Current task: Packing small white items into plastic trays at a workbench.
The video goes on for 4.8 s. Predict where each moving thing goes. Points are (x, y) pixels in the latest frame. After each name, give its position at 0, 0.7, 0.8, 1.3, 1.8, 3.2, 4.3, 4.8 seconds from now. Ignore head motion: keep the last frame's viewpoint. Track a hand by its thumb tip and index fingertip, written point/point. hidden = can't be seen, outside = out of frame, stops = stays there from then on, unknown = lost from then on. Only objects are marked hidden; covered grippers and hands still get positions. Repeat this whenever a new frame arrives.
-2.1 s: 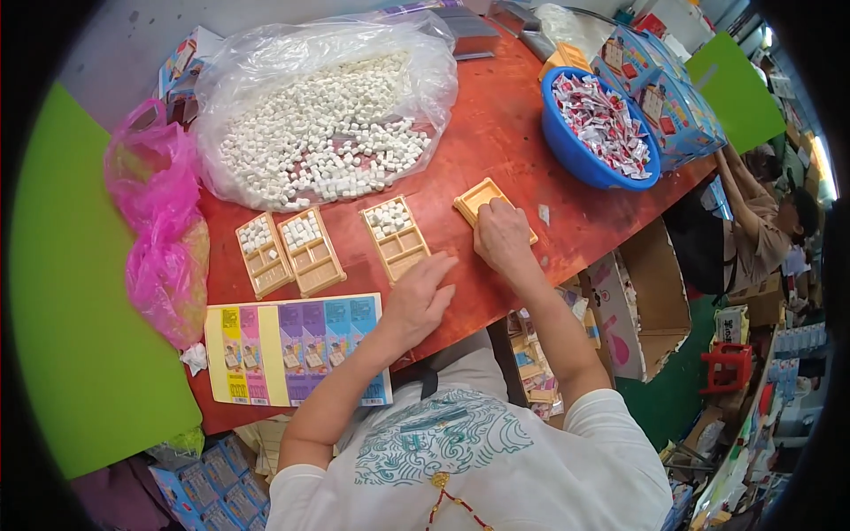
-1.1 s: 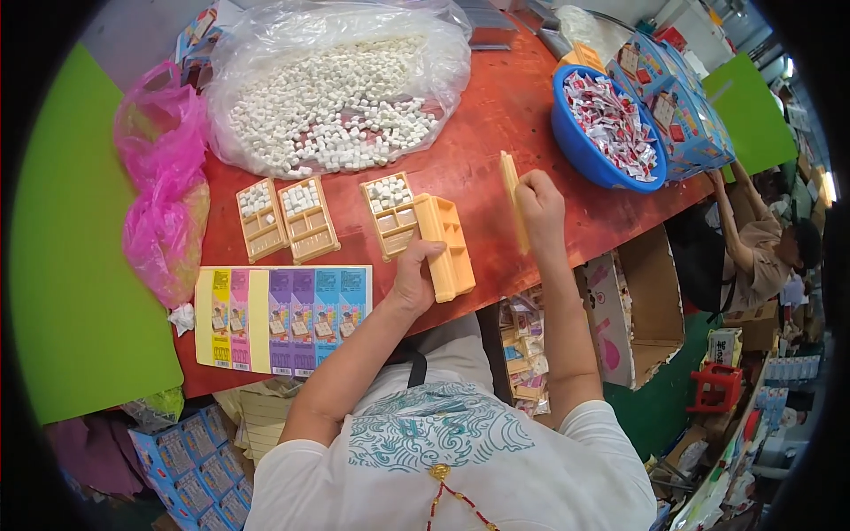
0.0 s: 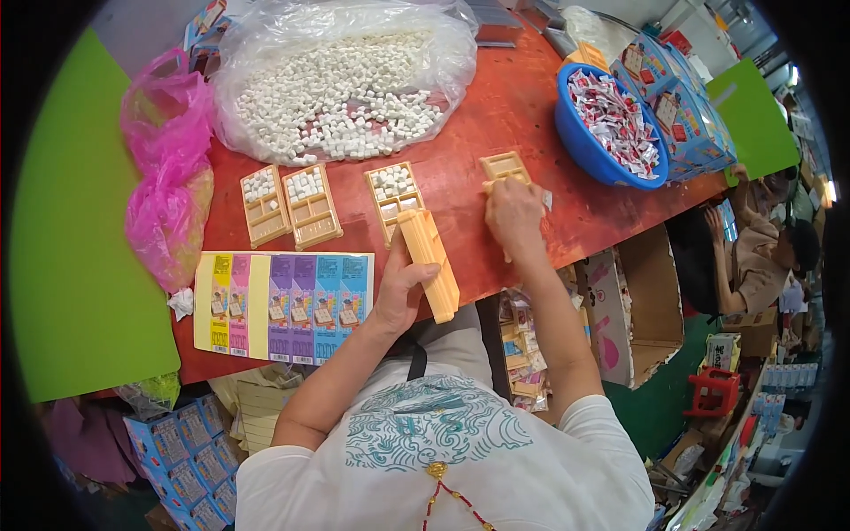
beige compartment tray: (424, 267) (447, 270) (439, 267) (442, 262) (434, 260) (429, 255) (418, 248) (426, 249)
beige compartment tray: (505, 232) (519, 200) stops
beige compartment tray: hidden hidden (465, 262) (488, 150) stops
beige compartment tray: hidden hidden hidden hidden hidden hidden (462, 195) (437, 174)
left hand: (432, 269)/(426, 221) (453, 274)/(442, 218) (451, 269)/(441, 216) (450, 265)/(435, 211) (444, 259)/(426, 209) (437, 255)/(407, 207) (427, 246)/(401, 199) (434, 249)/(405, 199)
right hand: (490, 190)/(495, 193) (458, 232)/(461, 238) (472, 218)/(474, 226) (447, 230)/(451, 235) (471, 182)/(476, 180) (436, 199)/(446, 202) (471, 161)/(472, 168) (426, 210)/(429, 216)

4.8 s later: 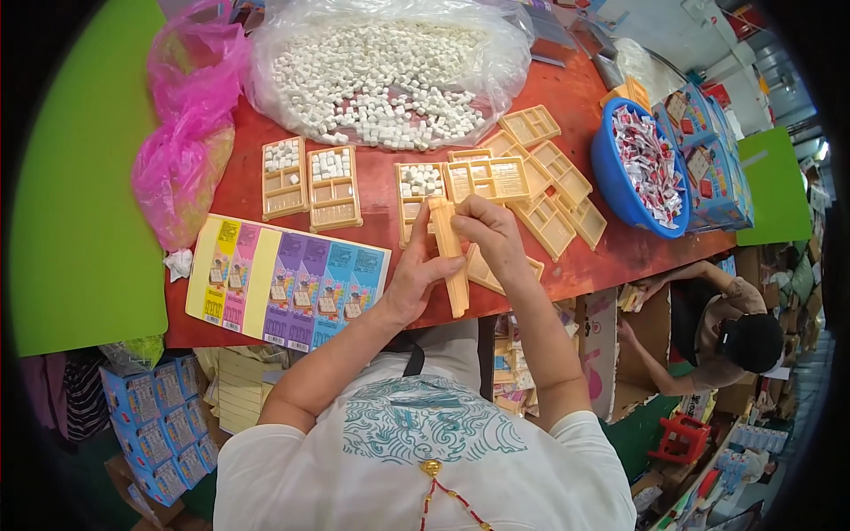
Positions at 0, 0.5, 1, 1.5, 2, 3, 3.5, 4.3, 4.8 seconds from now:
beige compartment tray: (448, 258) (448, 254) (443, 255) (453, 256) (458, 254) (468, 252) (459, 262) (463, 266) (459, 271)
beige compartment tray: hidden hidden (525, 189) (543, 154) stops
beige compartment tray: hidden hidden hidden hidden (537, 156) (525, 125) stops
beige compartment tray: hidden hidden hidden hidden hidden hidden (469, 262) (577, 157) (577, 157)
left hand: (457, 260)/(434, 201) (459, 258)/(435, 197) (453, 254)/(438, 201) (464, 259)/(437, 202) (467, 255)/(446, 202) (458, 234)/(462, 231) (463, 243)/(464, 198) (471, 258)/(459, 198) (445, 252)/(445, 252)
right hand: (456, 218)/(457, 225) (460, 214)/(463, 215) (538, 151)/(536, 160) (458, 220)/(462, 226) (537, 156)/(539, 158) (483, 220)/(488, 225) (488, 228)/(489, 236) (473, 234)/(473, 238) (462, 241)/(467, 241)

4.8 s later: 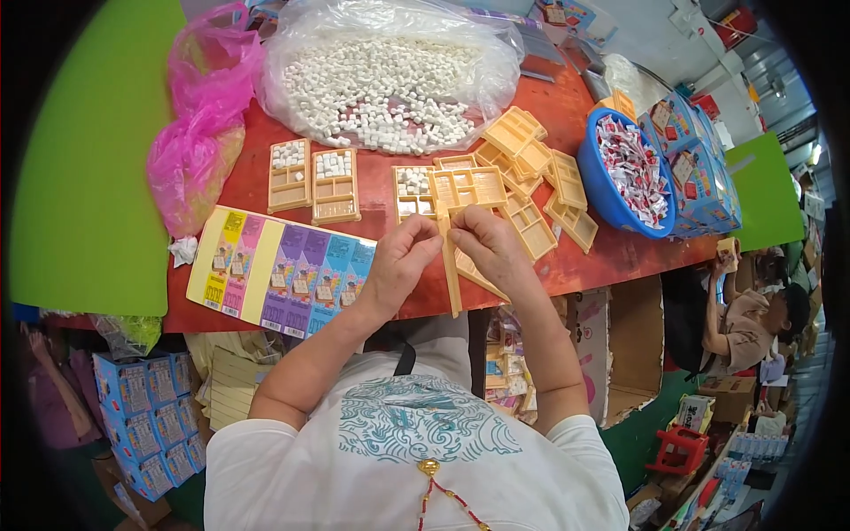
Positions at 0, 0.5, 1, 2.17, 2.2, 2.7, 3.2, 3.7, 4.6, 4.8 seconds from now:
beige compartment tray: (449, 259) (441, 263) (438, 264) (410, 271) (413, 268) (337, 194) (326, 167) (306, 133) (362, 114) (361, 117)
left hand: (436, 239)/(436, 241) (427, 238)/(431, 246) (425, 237)/(426, 243) (344, 240)/(360, 238) (339, 236)/(354, 225) (337, 197)/(334, 172) (308, 172)/(317, 143) (290, 136)/(298, 124) (348, 116)/(357, 102) (348, 118)/(357, 102)
right hand: (451, 231)/(457, 232) (443, 237)/(451, 236) (442, 238)/(450, 238) (421, 234)/(405, 200) (419, 231)/(401, 198) (373, 182)/(371, 158) (354, 144)/(328, 136) (329, 105)/(320, 89) (363, 76)/(354, 72) (376, 78)/(372, 68)

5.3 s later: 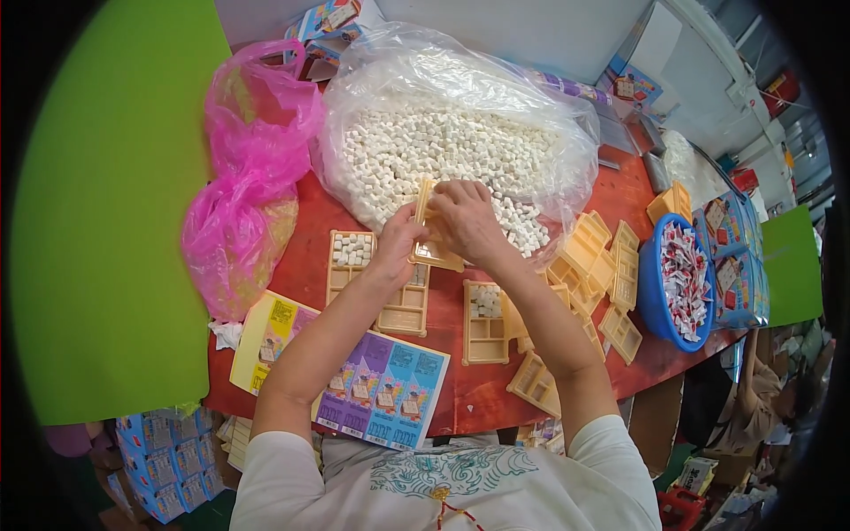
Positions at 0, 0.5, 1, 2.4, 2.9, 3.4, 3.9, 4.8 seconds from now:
beige compartment tray: (437, 226) (433, 242) (426, 261) (312, 251) (309, 252) (319, 261) stops
left hand: (426, 229)/(432, 200) (421, 251)/(429, 217) (412, 271)/(417, 236) (301, 252)/(315, 231) (300, 251)/(295, 220) (321, 245)/(318, 216) (332, 250)/(325, 211) (305, 260)/(303, 254)
right hand: (437, 218)/(433, 203) (467, 204)/(465, 191) (448, 244)/(439, 219) (334, 275)/(316, 258) (339, 285)/(324, 268) (336, 237)/(337, 232) (377, 236)/(372, 215) (343, 239)/(342, 233)

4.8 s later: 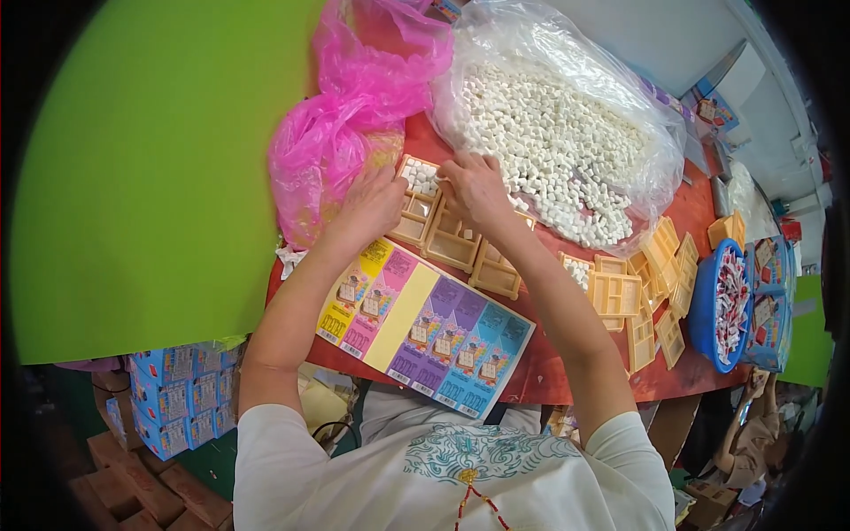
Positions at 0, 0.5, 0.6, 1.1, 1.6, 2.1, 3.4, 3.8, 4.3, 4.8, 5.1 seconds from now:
colorful sticker sheets: (422, 328) (422, 328) (422, 328) (422, 328) (422, 328) (362, 308) (421, 89) (415, 79) (408, 64) stops
left hand: (399, 198)/(396, 192) (397, 176)/(396, 175) (410, 161)/(407, 162) (417, 158)/(420, 134) (381, 376)/(390, 370) (373, 391)/(374, 384) (422, 223)/(438, 185) (411, 137)/(424, 112) (400, 84)/(408, 60) (411, 90)/(416, 65) (444, 156)/(450, 122)
right hand: (446, 184)/(447, 178) (475, 233)/(476, 229) (478, 235)/(478, 232) (557, 197)/(553, 167) (431, 399)/(423, 349) (453, 427)/(439, 392) (493, 289)/(499, 248) (498, 291)/(506, 252) (510, 295)/(519, 259) (458, 157)/(453, 150) (540, 138)/(535, 118)

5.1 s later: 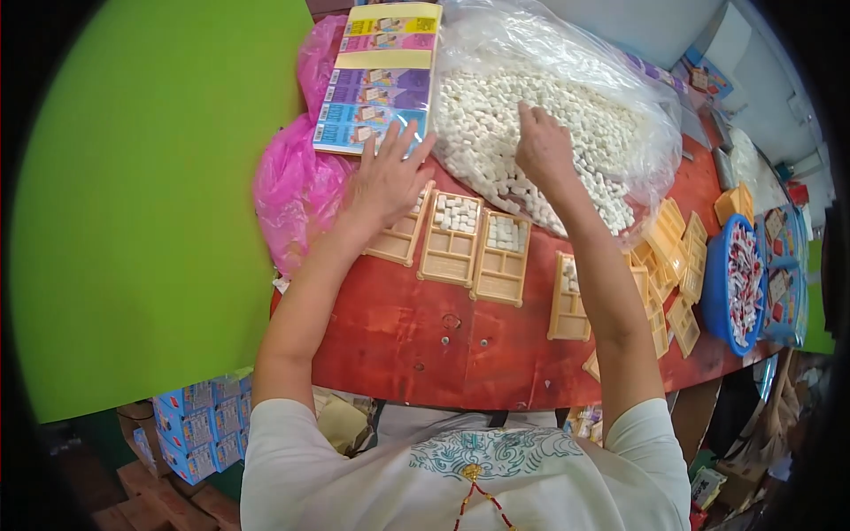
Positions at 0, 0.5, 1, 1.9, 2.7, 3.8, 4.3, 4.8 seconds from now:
beige compartment tray: (624, 288) (624, 288) (624, 288) (620, 287) (614, 284) (511, 183) (511, 185) (519, 187)
left hand: (424, 168)/(425, 133) (441, 214)/(443, 174) (451, 215)/(448, 189) (535, 290)/(550, 260) (593, 271)/(593, 249) (496, 183)/(501, 165) (487, 191)/(490, 172) (500, 198)/(503, 177)
right hand: (522, 135)/(514, 115) (486, 252)/(484, 216) (475, 256)/(490, 214) (603, 309)/(604, 298) (594, 322)/(590, 312) (519, 150)/(509, 140) (542, 154)/(537, 150) (538, 147)/(536, 145)

